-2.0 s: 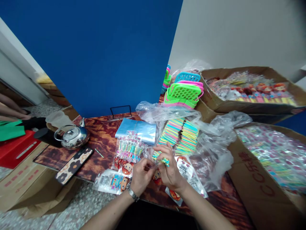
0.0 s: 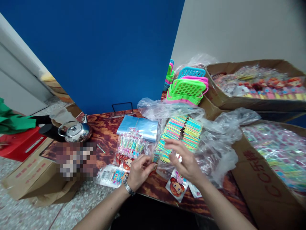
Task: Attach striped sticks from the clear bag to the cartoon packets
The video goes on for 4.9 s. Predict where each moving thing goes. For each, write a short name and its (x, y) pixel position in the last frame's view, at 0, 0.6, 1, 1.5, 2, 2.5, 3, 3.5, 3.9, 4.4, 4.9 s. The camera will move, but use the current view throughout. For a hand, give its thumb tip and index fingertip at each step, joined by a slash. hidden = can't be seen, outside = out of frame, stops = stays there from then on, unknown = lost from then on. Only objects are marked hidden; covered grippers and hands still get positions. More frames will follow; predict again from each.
clear cartoon girl packet: (154, 164) (147, 160) (149, 162) (152, 163) (152, 162) (151, 161) (152, 163) (118, 147) (120, 149) (117, 150) (117, 150)
bunch of striped sticks: (156, 157) (147, 157) (151, 158) (153, 159) (152, 160) (150, 159) (152, 163) (121, 143) (123, 142) (119, 143) (119, 143)
clear cartoon girl packet: hidden hidden hidden hidden hidden hidden hidden (178, 183) (179, 179) (178, 177) (159, 179)
left hand: (154, 163)/(152, 163) (147, 162)/(144, 164) (150, 164)/(148, 166) (153, 166)/(151, 167) (151, 163)/(150, 165) (151, 163)/(150, 163) (152, 165)/(150, 166) (125, 145)/(124, 143) (121, 143)/(118, 139) (162, 167)/(164, 154) (163, 173)/(161, 175)
right hand: (171, 153)/(166, 147) (162, 156)/(160, 157) (167, 143)/(170, 131) (160, 152)/(161, 147) (161, 160)/(158, 155) (160, 161)/(156, 157) (156, 162)/(153, 160) (178, 156)/(175, 150) (187, 165)/(187, 159) (189, 161)/(184, 158) (174, 166)/(171, 166)

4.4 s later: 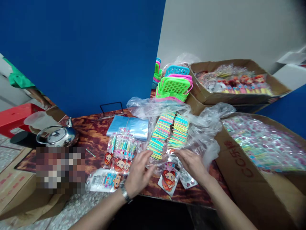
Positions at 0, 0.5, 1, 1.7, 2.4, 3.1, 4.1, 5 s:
clear cartoon girl packet: (169, 171) (151, 177) (148, 181) (148, 182) (148, 180) (150, 184) (144, 162) (137, 172)
bunch of striped sticks: hidden hidden hidden hidden (155, 149) (157, 152) (147, 154) (139, 172)
left hand: (152, 164)/(154, 151) (155, 170)/(152, 172) (151, 172)/(148, 174) (151, 173)/(147, 175) (150, 170)/(145, 173) (149, 170)/(144, 171) (145, 161)/(144, 160) (134, 172)/(136, 168)
right hand: (178, 155)/(173, 153) (164, 162)/(161, 163) (156, 146)/(156, 145) (159, 145)/(155, 144) (157, 143)/(157, 144) (155, 153)/(152, 154) (157, 151)/(153, 140) (144, 146)/(141, 144)

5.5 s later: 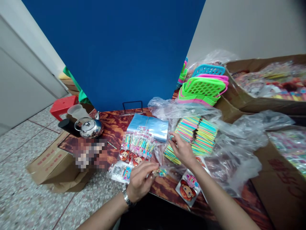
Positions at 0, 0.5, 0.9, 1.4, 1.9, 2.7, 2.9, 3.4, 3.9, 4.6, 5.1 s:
clear cartoon girl packet: (158, 172) (129, 149) (127, 149) stops
bunch of striped sticks: (161, 172) (130, 142) stops
clear cartoon girl packet: hidden (190, 186) (190, 186) (192, 182) (192, 182) (170, 192) (171, 193) (172, 196) (171, 190) (177, 181) (181, 182)
bunch of striped sticks: hidden hidden hidden hidden hidden hidden hidden hidden (171, 149) (185, 147) (187, 146)
left hand: (155, 173)/(160, 168) (128, 145)/(128, 147) (129, 142)/(128, 138) (143, 144)/(143, 136) (189, 180)/(189, 173) (176, 187)/(170, 187) (176, 187)/(170, 188) (178, 189)/(173, 190) (174, 182)/(169, 183) (170, 166)/(166, 168) (174, 168)/(172, 168)
right hand: (170, 140)/(169, 133) (175, 145)/(172, 140) (196, 155)/(194, 151) (203, 165)/(201, 165) (200, 174)/(196, 174) (178, 156)/(176, 156) (174, 157)/(176, 154) (175, 153)/(173, 153) (177, 152)/(174, 150) (181, 149)/(178, 151) (183, 145)/(180, 149)

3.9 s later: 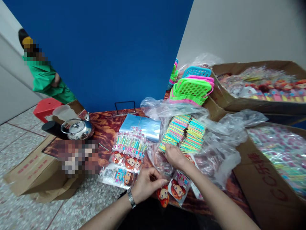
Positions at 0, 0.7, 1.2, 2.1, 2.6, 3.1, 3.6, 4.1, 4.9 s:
clear cartoon girl packet: (163, 189) (168, 180) (171, 181) (165, 182) (164, 182) (165, 191) (163, 199) (163, 198) (163, 192)
bunch of striped sticks: (163, 148) (175, 146) (177, 145) (172, 148) (169, 149) (172, 154) (170, 163) (171, 164) (174, 165)
left hand: (165, 181)/(160, 182) (161, 165)/(158, 168) (165, 167)/(163, 167) (168, 171)/(166, 174) (162, 168)/(159, 169) (161, 174)/(159, 174) (159, 180)/(158, 180) (158, 180)/(157, 180) (160, 181)/(156, 180)
right hand: (169, 151)/(166, 150) (171, 148)/(169, 150) (174, 144)/(171, 148) unknown

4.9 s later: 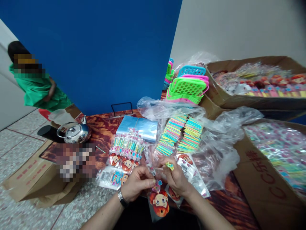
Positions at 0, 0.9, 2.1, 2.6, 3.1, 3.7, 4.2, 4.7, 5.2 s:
clear cartoon girl packet: (158, 194) (157, 190) (155, 167) (151, 162) (152, 161) (129, 156) (118, 151) stops
bunch of striped sticks: (170, 166) (164, 144) (168, 148) (154, 156) (153, 159) (132, 147) (119, 143) stops
clear cartoon girl packet: hidden (177, 187) (177, 187) (177, 187) (177, 187) (177, 187) (177, 187) (181, 177) (164, 177)
left hand: (155, 182)/(151, 182) (157, 179)/(151, 180) (156, 166)/(153, 169) (152, 163)/(155, 160) (151, 164)/(155, 161) (133, 150)/(134, 151) (121, 142)/(118, 137) (170, 166)/(171, 155) (166, 169)/(163, 171)
right hand: (164, 167)/(160, 164) (166, 140)/(165, 142) (166, 146)/(161, 147) (163, 154)/(158, 146) (160, 159)/(157, 155) (170, 153)/(166, 142) (187, 163)/(189, 162) (189, 159)/(187, 159) (176, 159)/(173, 159)

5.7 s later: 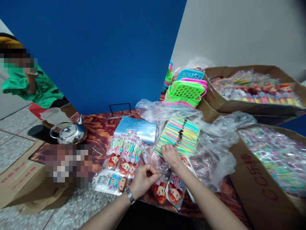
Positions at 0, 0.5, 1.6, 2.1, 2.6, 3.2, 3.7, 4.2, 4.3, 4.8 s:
clear cartoon girl packet: (160, 185) (159, 184) (161, 178) (160, 176) (159, 176) (159, 175) (154, 169) (152, 167) (152, 167) (117, 151)
bunch of striped sticks: hidden (161, 152) (170, 152) (170, 151) (169, 151) (165, 154) (156, 159) (154, 161) (153, 162) (120, 143)
left hand: (160, 174)/(156, 177) (157, 172)/(154, 175) (159, 169)/(154, 172) (158, 169)/(154, 171) (158, 170)/(155, 172) (158, 169)/(155, 171) (154, 165)/(153, 165) (151, 167)/(154, 165) (151, 168)/(153, 167) (123, 146)/(121, 143)
right hand: (165, 151)/(163, 151) (167, 150)/(164, 150) (171, 151)/(163, 152) (171, 151)/(161, 148) (171, 150)/(163, 147) (167, 154)/(161, 150) (167, 159)/(164, 147) (159, 165)/(158, 162) (157, 167)/(154, 164) (185, 167)/(183, 160)

